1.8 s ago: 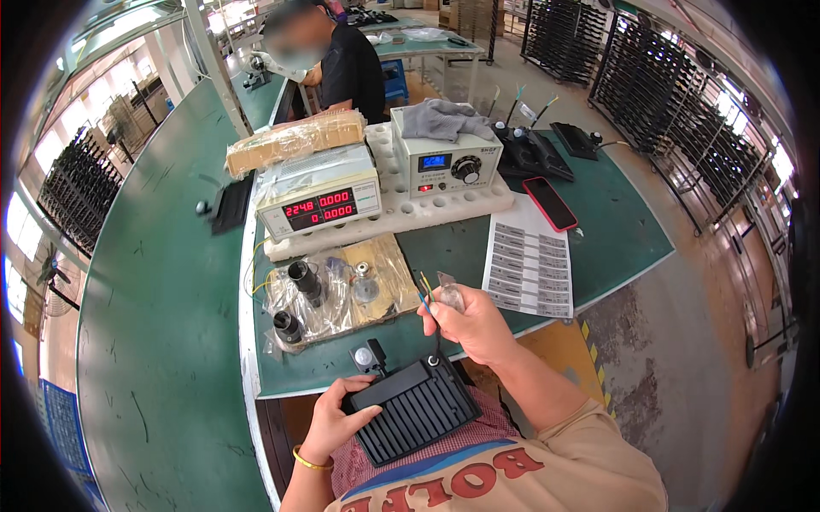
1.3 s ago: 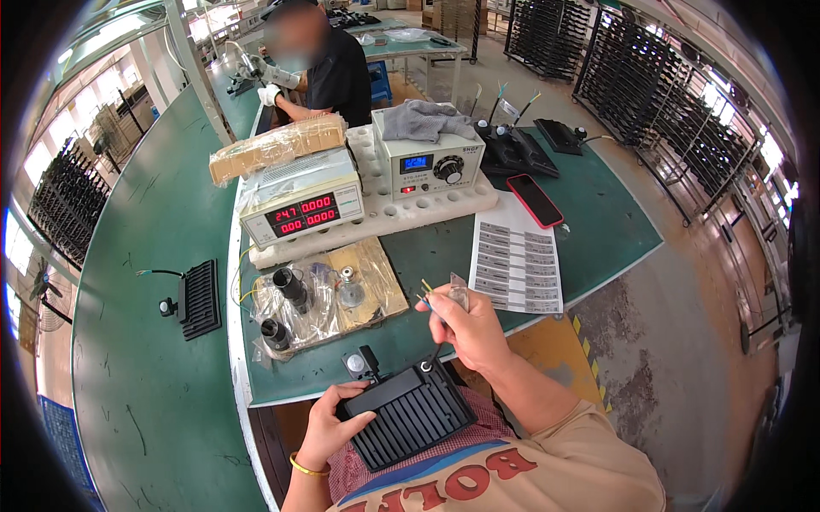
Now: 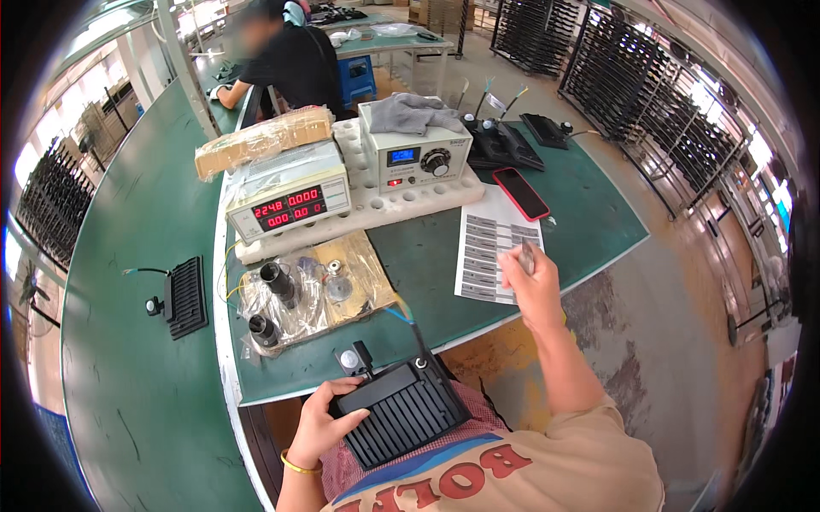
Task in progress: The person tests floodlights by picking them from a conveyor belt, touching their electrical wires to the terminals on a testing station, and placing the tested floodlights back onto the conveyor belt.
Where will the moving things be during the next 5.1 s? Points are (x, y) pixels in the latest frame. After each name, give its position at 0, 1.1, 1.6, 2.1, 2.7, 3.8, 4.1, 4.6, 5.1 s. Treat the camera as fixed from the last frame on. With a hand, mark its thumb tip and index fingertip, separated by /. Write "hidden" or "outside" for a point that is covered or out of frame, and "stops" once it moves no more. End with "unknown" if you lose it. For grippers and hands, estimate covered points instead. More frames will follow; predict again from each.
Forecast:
black floodlight with sensor: (400, 411) outside outside stops
black floodlight with sensor: (187, 297) (187, 297) (187, 297) (192, 301) (369, 399) (430, 386) stops
small tape-wrapped blade: (527, 259) (463, 256) (453, 272) (450, 276) (381, 283) (496, 279) (510, 278) (517, 283) (539, 305)
left hand: (369, 415)/(352, 393) outside (171, 432)/(175, 434) (178, 310)/(170, 318) (336, 404)/(318, 385) (396, 385)/(387, 366) (397, 386)/(387, 366) unknown
right hand: (504, 258)/(507, 265) (448, 252)/(444, 253) (439, 269)/(439, 277) (437, 274)/(439, 280) (366, 293)/(350, 292) (469, 289)/(463, 287) (482, 286)/(476, 286) (492, 280)/(483, 280) (518, 301)/(510, 293)

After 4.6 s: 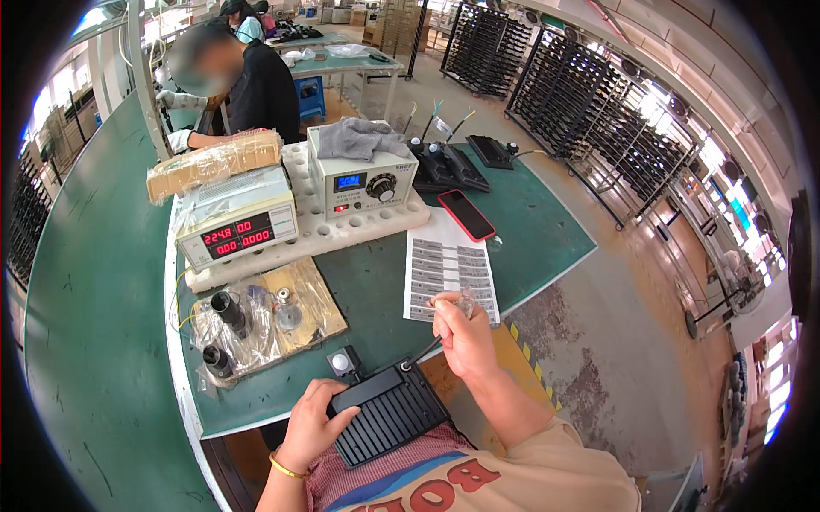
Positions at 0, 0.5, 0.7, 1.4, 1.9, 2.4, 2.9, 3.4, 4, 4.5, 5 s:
black floodlight with sensor: (388, 412) (383, 414) (378, 415) (342, 411) (339, 407) (336, 402) (349, 400) (339, 402) (339, 401) (337, 399) (213, 497)
small tape-wrapped blade: (465, 305) (489, 323) (416, 321) (340, 306) (340, 293) (318, 291) (315, 293) hidden hidden hidden (387, 286)
right hand: (440, 303)/(431, 303) (468, 322)/(459, 314) (397, 331)/(390, 323) (323, 317)/(333, 315) (319, 305)/(320, 308) (308, 298)/(321, 295) (308, 300)/(321, 296) (310, 301)/(319, 294) (309, 301)/(318, 295) (306, 299)/(315, 292) (371, 258)/(362, 256)

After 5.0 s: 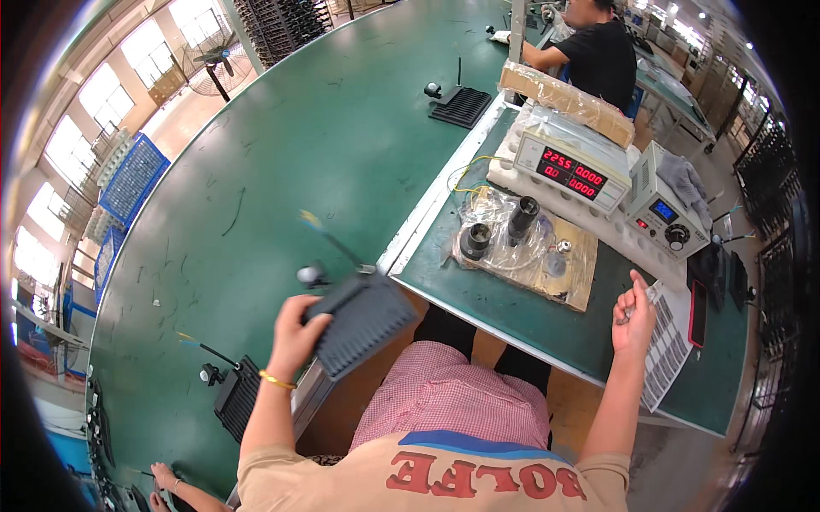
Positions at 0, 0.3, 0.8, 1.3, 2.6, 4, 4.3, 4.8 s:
black floodlight with sensor: (360, 323) (278, 361) (275, 363) hidden hidden hidden hidden hidden
black floodlight with sensor: (460, 106) (460, 106) (460, 106) (467, 101) (353, 244) (546, 354) (543, 348) (534, 348)
small tape-wrapped blade: (630, 310) (632, 306) (619, 321) (615, 333) (596, 309) (632, 283) (607, 266) (591, 264)
left hand: (327, 318)/(318, 303) (250, 361)/(247, 351) (299, 229)/(298, 226) (468, 128)/(461, 117) (322, 236)/(309, 229) (515, 340)/(512, 316) (517, 334)/(516, 311) (523, 336)/(518, 312)
right hand: (640, 279)/(634, 272) (623, 293)/(619, 288) (609, 309)/(605, 303) (603, 322)/(602, 315) (589, 302)/(589, 299) (613, 276)/(612, 274) (595, 262)/(595, 266) (580, 265)/(584, 265)

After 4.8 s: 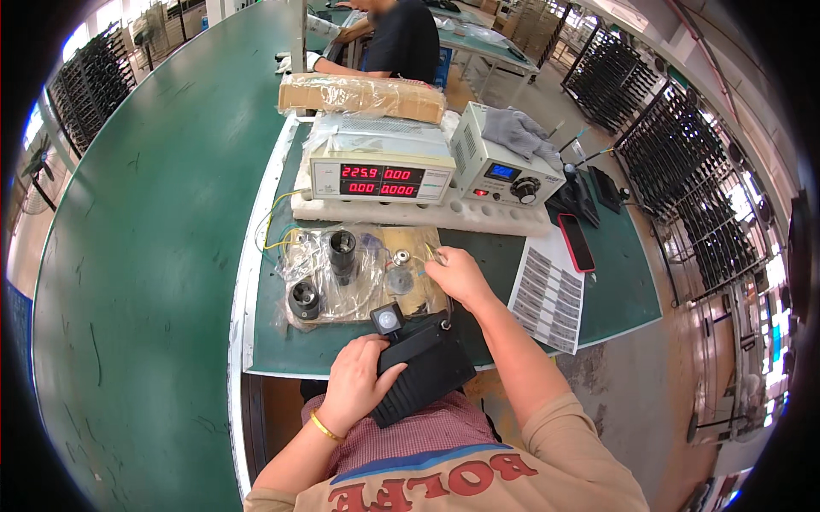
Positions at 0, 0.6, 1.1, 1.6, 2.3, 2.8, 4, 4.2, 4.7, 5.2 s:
black floodlight with sensor: (419, 374) (418, 373) (421, 371) (421, 376) (227, 445) (201, 463) outside outside outside hidden
small tape-wrapped blade: (439, 257) hidden hidden (443, 262) (510, 274) (491, 290) (493, 299) (494, 297) (494, 303) (501, 305)
right hand: (428, 265)/(433, 260) (423, 270)/(429, 267) (423, 271)/(429, 266) (428, 267)/(441, 265) (497, 266)/(487, 282) (478, 285)/(468, 294) (477, 294)/(471, 301) (478, 292)/(473, 300) (478, 298)/(477, 300) (484, 298)/(481, 290)

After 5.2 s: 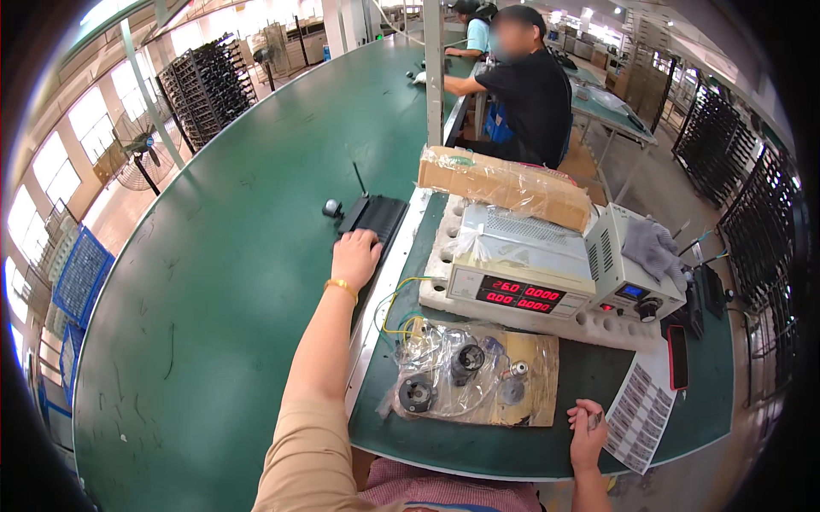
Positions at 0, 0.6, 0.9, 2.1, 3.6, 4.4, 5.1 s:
black floodlight with sensor: (373, 224) (285, 410) (284, 407) outside (503, 481) (507, 473) (506, 470)
small tape-wrapped blade: (594, 420) (586, 413) (573, 409) (598, 454) (541, 371) hidden hidden
left hand: (378, 249)/(373, 244) (260, 415)/(253, 411) (268, 403)/(255, 396) (489, 500)/(488, 478) (490, 473)/(484, 452) stops
right hand: (582, 411)/(580, 402) (578, 405)/(577, 399) (567, 405)/(566, 398) (572, 459)/(556, 450) (534, 382)/(538, 380) (529, 374)/(535, 369) (533, 375)/(543, 370)

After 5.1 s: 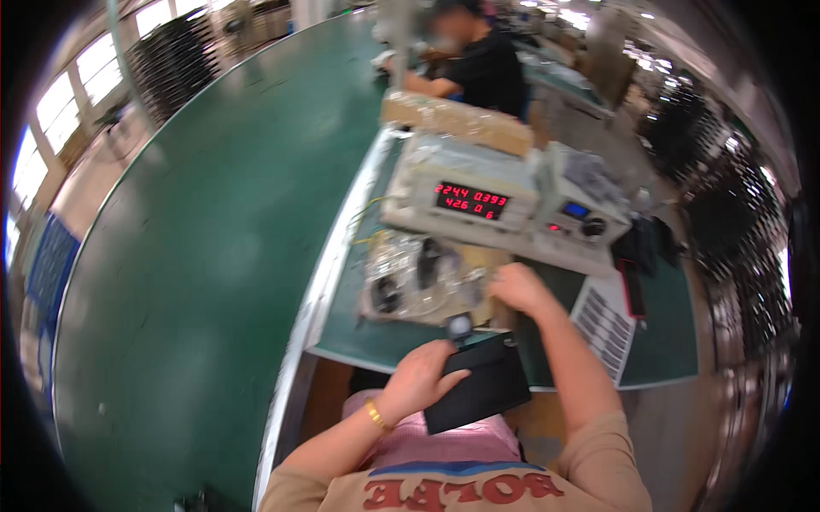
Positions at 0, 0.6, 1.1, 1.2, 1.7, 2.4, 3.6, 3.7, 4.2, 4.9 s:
black floodlight with sensor: (475, 381) (316, 429) (221, 478) (220, 485) (212, 509) (212, 509) (212, 509) (212, 509) (212, 509) hidden
small tape-wrapped blade: hidden hidden (561, 306) (560, 307) (558, 311) (560, 311) (561, 312) (560, 312) (559, 314) (548, 318)
left hand: (464, 375)/(453, 352) (303, 419)/(287, 399) (211, 468)/(200, 460) (211, 475)/(201, 468) (197, 500)/(185, 495) (162, 456)/(164, 455) (210, 398)/(216, 401) (231, 396)/(235, 398) (201, 353)/(206, 351) (207, 310)/(203, 298)
right hand: (490, 287)/(500, 285) (568, 274)/(555, 259) (551, 295)/(542, 286) (551, 296)/(542, 286) (549, 299)/(538, 290) (549, 301)/(538, 294) (548, 305)/(539, 298) (547, 305)/(538, 298) (545, 306)/(537, 299) (531, 315)/(525, 308)

